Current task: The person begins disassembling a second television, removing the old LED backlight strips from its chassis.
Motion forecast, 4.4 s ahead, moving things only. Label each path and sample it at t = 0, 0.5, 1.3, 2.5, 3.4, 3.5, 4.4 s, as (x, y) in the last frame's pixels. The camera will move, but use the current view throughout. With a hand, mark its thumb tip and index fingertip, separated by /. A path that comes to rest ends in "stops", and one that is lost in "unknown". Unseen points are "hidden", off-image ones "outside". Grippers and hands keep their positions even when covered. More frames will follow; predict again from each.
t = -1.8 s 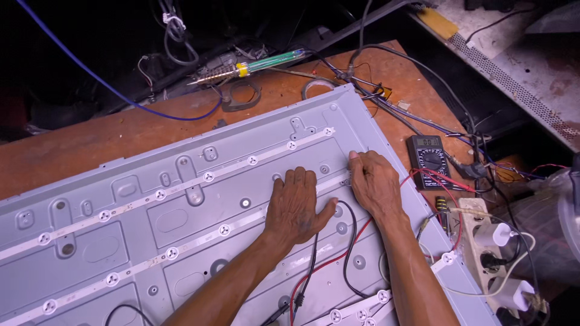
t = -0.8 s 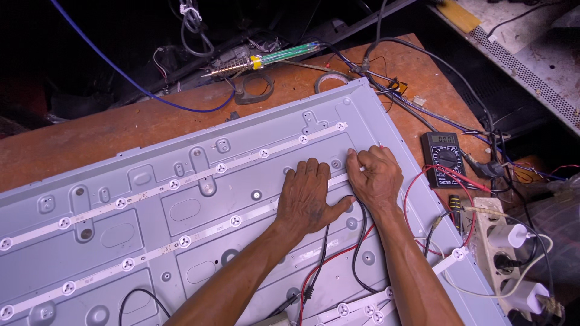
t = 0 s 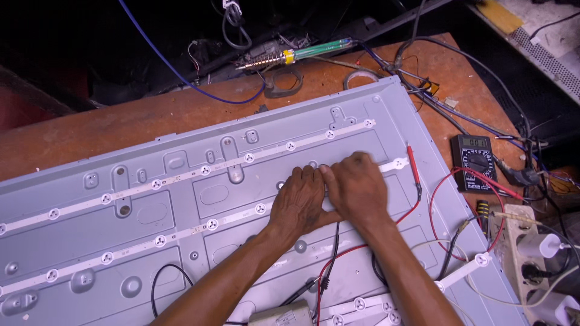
left hand: (348, 212)/(317, 188) (333, 216)/(303, 198) (298, 224)/(263, 201) (297, 225)/(267, 209) (272, 243)/(243, 218) (270, 242)/(242, 222) (255, 244)/(234, 228)
right hand: (323, 167)/(335, 180) (324, 164)/(335, 189) (279, 185)/(295, 198) (286, 184)/(297, 209) (269, 195)/(289, 215) (269, 199)/(288, 218) (276, 214)/(314, 210)

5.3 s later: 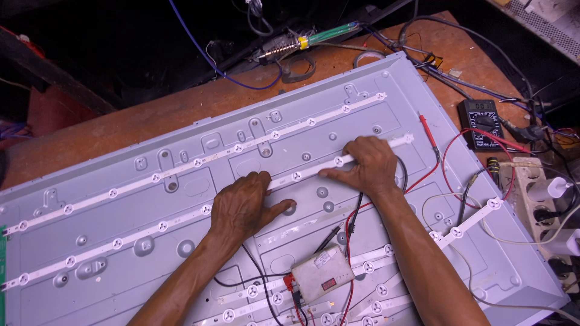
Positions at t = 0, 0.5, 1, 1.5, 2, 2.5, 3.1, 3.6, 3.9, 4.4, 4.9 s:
short white LED strip with orange backing: (322, 167) (334, 169) (326, 212) (301, 293) (300, 313) stops
left hand: (286, 204)/(264, 195) (289, 205)/(273, 191) (269, 276)/(245, 259) outside/(225, 325) (234, 230)/(203, 209) (242, 232)/(207, 206) (240, 227)/(205, 206) (229, 219)/(197, 208) (225, 231)/(197, 206) (217, 231)/(195, 209) (194, 235)/(173, 216)
right hand: (318, 171)/(349, 159) (337, 170)/(373, 165) (318, 197)/(351, 204) (285, 258)/(315, 265) (239, 215)/(232, 202) (213, 199)/(227, 198) (212, 203)/(224, 205) (200, 207)/(212, 220) (214, 208)/(216, 206) (249, 167)/(250, 149) (191, 221)/(202, 200)

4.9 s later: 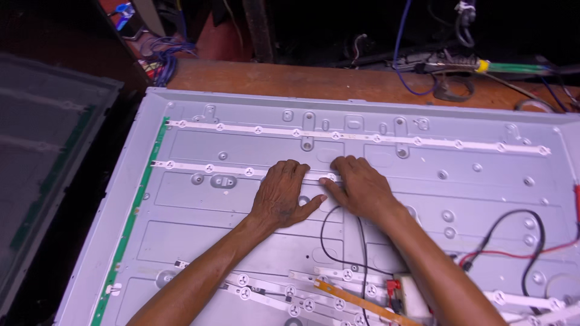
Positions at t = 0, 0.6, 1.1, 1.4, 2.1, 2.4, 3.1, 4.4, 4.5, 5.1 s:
short white LED strip: (251, 171) (248, 174) (248, 172) (250, 172) (248, 172) (245, 171) (245, 168) (246, 166) (246, 166) (290, 169)
left hand: (320, 196)/(308, 172) (324, 200)/(298, 179) (314, 198)/(287, 179) (300, 194)/(271, 175) (287, 192)/(258, 174) (267, 185)/(238, 174) (256, 180)/(224, 173) (242, 172)/(214, 168) (243, 171)/(215, 167) (265, 186)/(241, 170)
right hand: (323, 183)/(333, 170) (313, 177)/(335, 192) (313, 177)/(333, 193) (316, 177)/(334, 192) (316, 176)/(334, 192) (317, 174)/(335, 192) (317, 171)/(336, 189) (289, 170)/(290, 164) (288, 168)/(289, 163) (337, 175)/(342, 178)

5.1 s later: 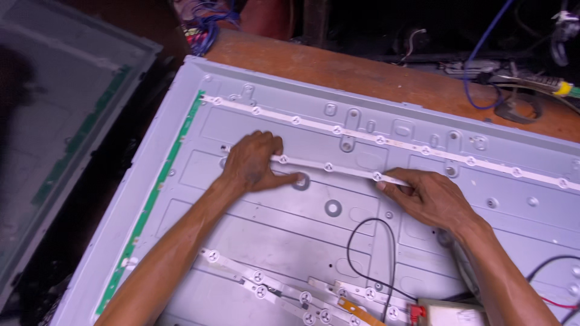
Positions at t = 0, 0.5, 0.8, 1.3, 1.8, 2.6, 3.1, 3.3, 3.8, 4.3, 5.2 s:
short white LED strip: (326, 167) (413, 236) (422, 237) stops
long white LED strip: (390, 142) (390, 142) (390, 142) (390, 142) (390, 142) (390, 142) (390, 142) (390, 142) (390, 142) (391, 142) (377, 142)
left hand: (298, 181)/(274, 160) (391, 226)/(359, 211) (494, 222)/(459, 202) (553, 200)/(545, 175) (557, 198)/(546, 173) outside outside outside outside outside/(576, 177) (532, 195)/(514, 166)
right hand: (381, 184)/(384, 187) (481, 238)/(490, 246) (548, 223)/(551, 218) (548, 181)/outside (535, 173)/(575, 183) outside outside outside outside outside outside

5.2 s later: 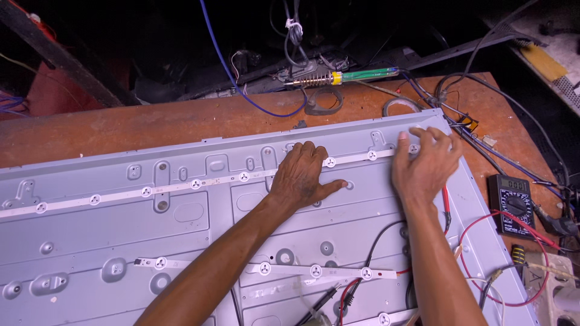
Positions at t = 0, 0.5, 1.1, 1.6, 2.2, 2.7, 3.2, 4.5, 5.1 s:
long white LED strip: (210, 182) (212, 182) (212, 181) (211, 181) (255, 170) (227, 178) (227, 178) (221, 179) (227, 173)
left hand: (343, 183)/(320, 163) (316, 197)/(285, 166) (311, 198)/(277, 168) (310, 200)/(287, 171) (248, 203)/(215, 181) (189, 216)/(158, 186) (189, 217)/(151, 191) (159, 208)/(124, 193) (130, 214)/(89, 202)
right hand: (404, 137)/(412, 133) (305, 158)/(321, 168) (306, 157)/(323, 168) (314, 153)/(328, 171) (258, 165)/(269, 161) (176, 198)/(191, 181) (163, 182)/(193, 188) (161, 172)/(180, 193) (166, 167)/(184, 188)

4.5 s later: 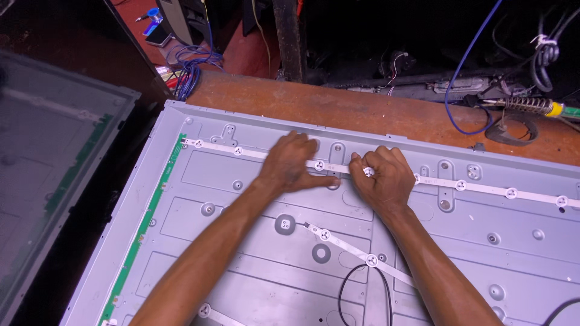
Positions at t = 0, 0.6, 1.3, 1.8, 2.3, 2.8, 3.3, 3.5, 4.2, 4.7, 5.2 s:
long white LED strip: (381, 174) (386, 170) (385, 177) (449, 183) (494, 211) (490, 300) (491, 307) (484, 300) (493, 294) (454, 308) (397, 312)
left hand: (336, 184)/(310, 160) (312, 180)/(283, 159) (278, 172)/(246, 158) (329, 185)/(301, 164) (337, 202)/(306, 191) (323, 241)/(298, 238) (354, 206)/(341, 208) (345, 204)/(335, 212) (356, 210)/(346, 220) (309, 196)/(299, 206) (252, 198)/(237, 211)
right hand: (356, 154)/(368, 179) (361, 150)/(372, 174) (359, 158)/(370, 180) (419, 163)/(432, 183) (429, 188)/(451, 211) (423, 277)/(443, 281) (427, 281)/(450, 291) (419, 274)/(441, 286) (427, 270)/(449, 279) (398, 290)/(422, 288) (375, 307)/(383, 300)

